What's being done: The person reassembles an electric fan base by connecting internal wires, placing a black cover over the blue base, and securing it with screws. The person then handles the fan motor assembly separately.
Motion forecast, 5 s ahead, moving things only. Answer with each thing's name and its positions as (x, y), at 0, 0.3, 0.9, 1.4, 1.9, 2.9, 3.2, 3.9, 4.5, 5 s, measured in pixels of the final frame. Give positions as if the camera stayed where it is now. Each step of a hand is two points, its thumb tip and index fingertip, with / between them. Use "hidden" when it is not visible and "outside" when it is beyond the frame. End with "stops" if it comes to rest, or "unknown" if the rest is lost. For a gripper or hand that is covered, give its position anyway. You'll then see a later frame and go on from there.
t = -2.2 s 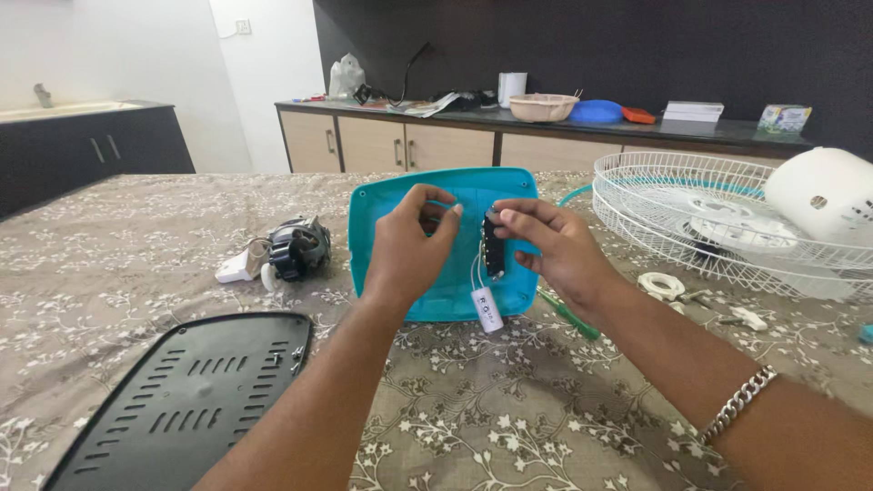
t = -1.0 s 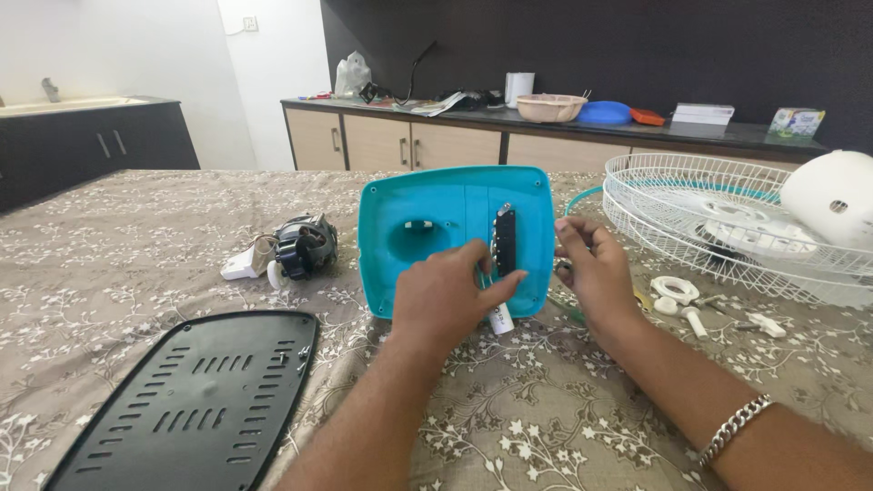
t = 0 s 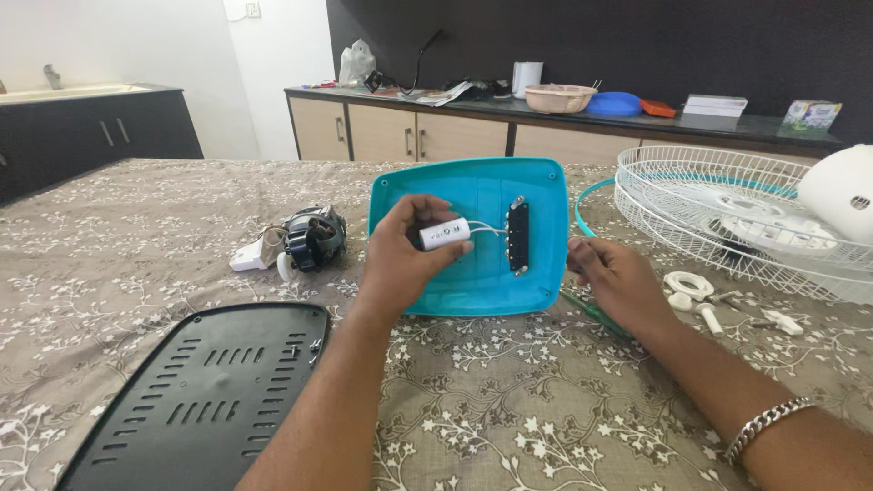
blue plastic fan base: (469, 237) (469, 237) (469, 237) (469, 237) (469, 237) (469, 237) (466, 238) (491, 233) stops
white cylindrical capacitor: (445, 235) (441, 237) (441, 247) (442, 233) (457, 237) (449, 249) (446, 250) (472, 255) (466, 246) (463, 249)
left hand: (468, 247)/(448, 209) (457, 250)/(446, 220) (453, 229)/(442, 226) (452, 246)/(449, 221) (467, 255)/(462, 220) (445, 248)/(451, 234) (432, 242)/(448, 234) (497, 279)/(476, 236) (475, 251)/(473, 222) (475, 254)/(467, 228)
right hand: (574, 242)/(569, 264) (595, 244)/(582, 237) (584, 240)/(580, 245) (581, 243)/(578, 245) (582, 246)/(577, 246) (580, 242)/(575, 232) (546, 270)/(556, 256) (571, 251)/(582, 249) (576, 223)/(565, 212) (498, 266)/(487, 263)

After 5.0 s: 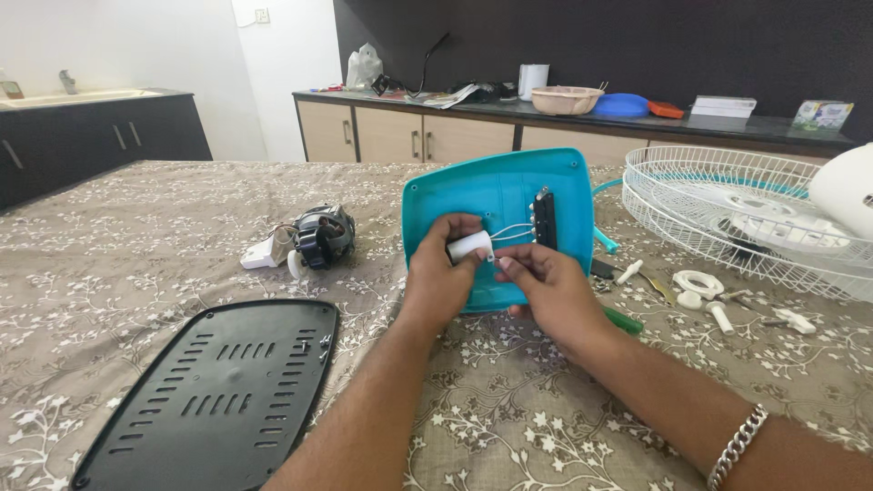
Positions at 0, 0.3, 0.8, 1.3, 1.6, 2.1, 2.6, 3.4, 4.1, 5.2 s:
green-handled screwdriver: (617, 319) (617, 319) (617, 319) (617, 319) (617, 319) (609, 309) (604, 303) (668, 186) (523, 285) (533, 264)
left hand: (483, 251)/(474, 225) (484, 253)/(478, 234) (484, 251)/(476, 233) (491, 267)/(493, 238) (490, 266)/(491, 247) (487, 261)/(489, 248) (482, 262)/(484, 247) stops
right hand: (506, 262)/(494, 259) (505, 262)/(499, 261) (495, 259)/(497, 261) (497, 259)/(499, 261) (501, 259)/(499, 261) (520, 256)/(522, 258) (611, 331)/(620, 309) (678, 174)/(659, 180) (512, 300)/(499, 275) (525, 278)/(527, 257)

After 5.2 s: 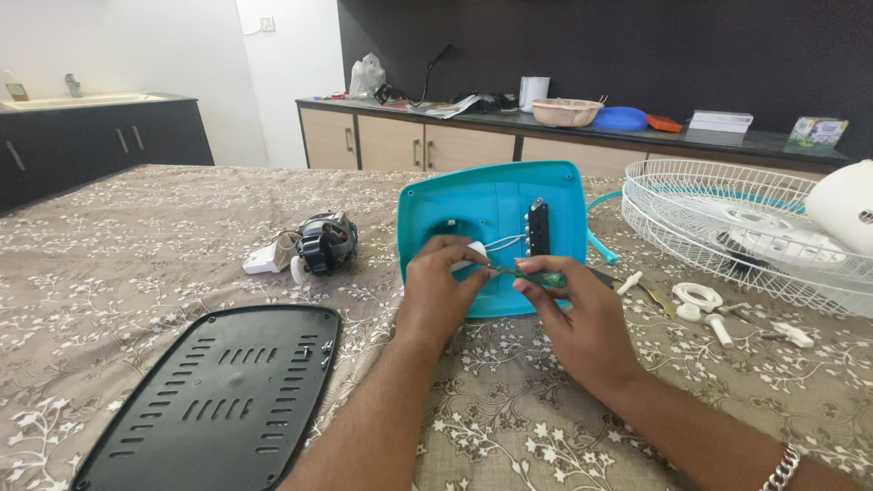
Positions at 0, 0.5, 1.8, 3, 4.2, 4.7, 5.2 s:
green-handled screwdriver: (537, 277) (533, 277) hidden (491, 270) hidden hidden hidden
left hand: (489, 273)/(483, 258) (489, 272)/(488, 256) (487, 273)/(484, 256) (477, 275)/(477, 252) (414, 220)/(409, 233) stops
right hand: (525, 288)/(527, 268) (520, 286)/(520, 265) (509, 292)/(497, 259) (503, 304)/(476, 274) (502, 304)/(476, 267) (507, 301)/(485, 264) (512, 298)/(493, 266)

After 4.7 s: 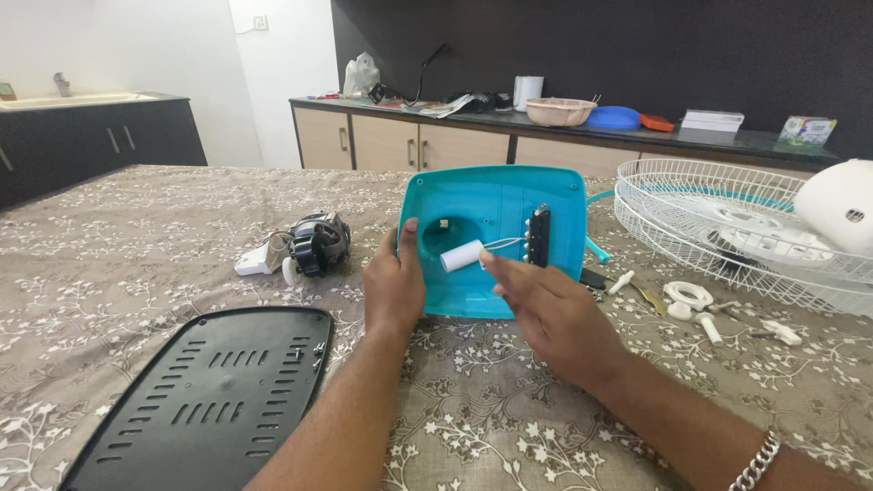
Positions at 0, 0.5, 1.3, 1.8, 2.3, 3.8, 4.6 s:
green-handled screwdriver: hidden hidden (493, 272) hidden hidden (558, 254) (529, 322)
black vented base cover: (218, 390) (218, 390) (218, 390) (218, 390) (218, 390) (218, 390) (187, 385)
left hand: (411, 219)/(401, 229) (414, 219)/(407, 227) (413, 220)/(405, 228) (411, 220)/(403, 227) (416, 220)/(408, 231) (448, 241)/(374, 225) (279, 391)/(233, 338)
right hand: (502, 300)/(481, 264) (508, 297)/(488, 266) (511, 299)/(487, 278) (512, 300)/(492, 273) (505, 298)/(492, 269) (537, 263)/(552, 224) (521, 336)/(506, 311)

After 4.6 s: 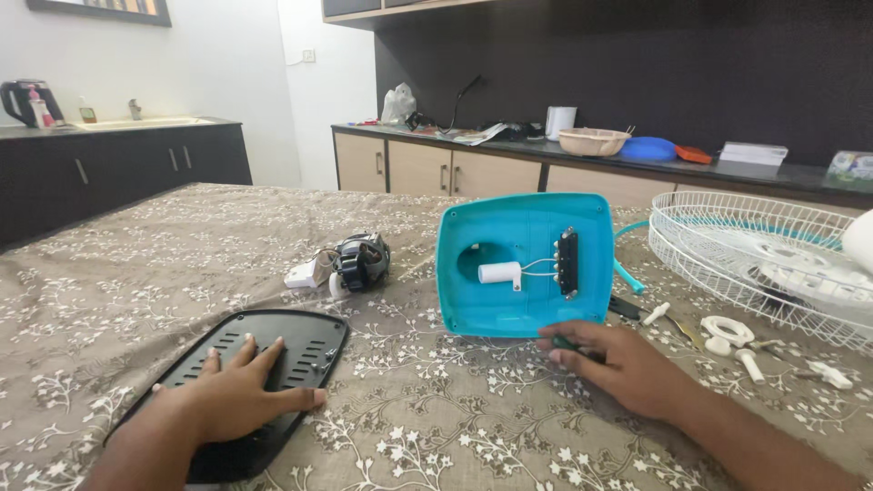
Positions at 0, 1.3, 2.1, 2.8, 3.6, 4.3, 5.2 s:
blue plastic fan base: (525, 265) (531, 258) (531, 195) (528, 255) (536, 262) stops
green-handled screwdriver: (566, 344) (699, 360) stops
black vented base cover: (243, 385) (236, 376) (236, 376) (236, 376) (242, 388) (456, 405) (622, 367)
bunch of small silver screws: (322, 360) (322, 360) (322, 360) (322, 360) (322, 360) (510, 372) hidden
left hand: (321, 397)/(280, 345) (449, 209)/(454, 216) (447, 144)/(450, 158) (443, 234)/(402, 227) (196, 361)/(183, 365) (374, 367)/(365, 371) (568, 260)/(526, 303)
right hand: (557, 359)/(541, 333) (616, 286)/(615, 284) (585, 216)/(583, 203) (567, 284)/(592, 257) (541, 305)/(547, 302) (607, 291)/(578, 309) (589, 329)/(566, 328)

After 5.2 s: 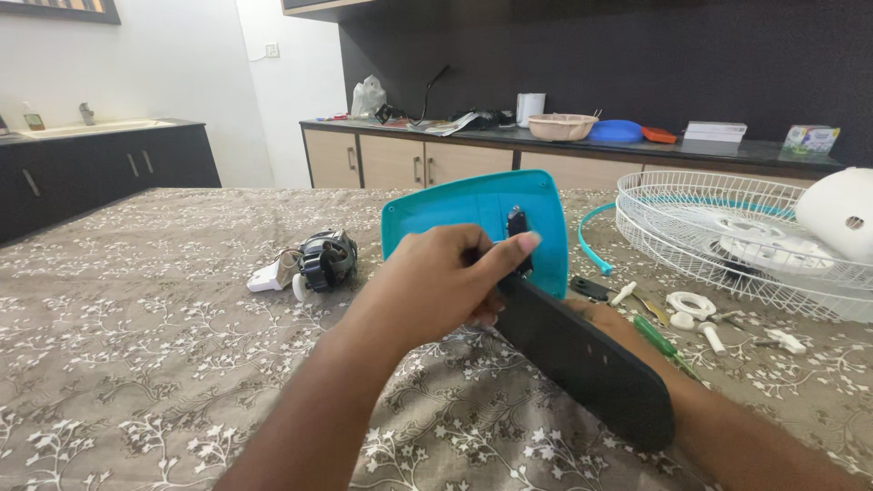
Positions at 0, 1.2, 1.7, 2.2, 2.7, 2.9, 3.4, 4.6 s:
blue plastic fan base: (477, 239) (477, 239) (477, 239) (477, 257) (409, 310) (428, 310) stops
black vented base cover: (573, 352) (435, 283) (595, 134) (511, 183) (488, 243) (486, 238) (481, 244) (475, 246)
left hand: (524, 248)/(487, 293) (315, 114)/(372, 203) (422, 218)/(371, 202) (423, 270)/(400, 240) (384, 222)/(412, 228) (407, 246)/(411, 232) (414, 266)/(392, 237) (391, 258)/(381, 244)
right hand: (557, 315)/(535, 315) (522, 352)/(534, 266) (615, 198)/(622, 174) (591, 175)/(578, 165) (563, 178)/(564, 170) (570, 170)/(575, 153) (572, 249)/(575, 231) (563, 257)/(569, 230)

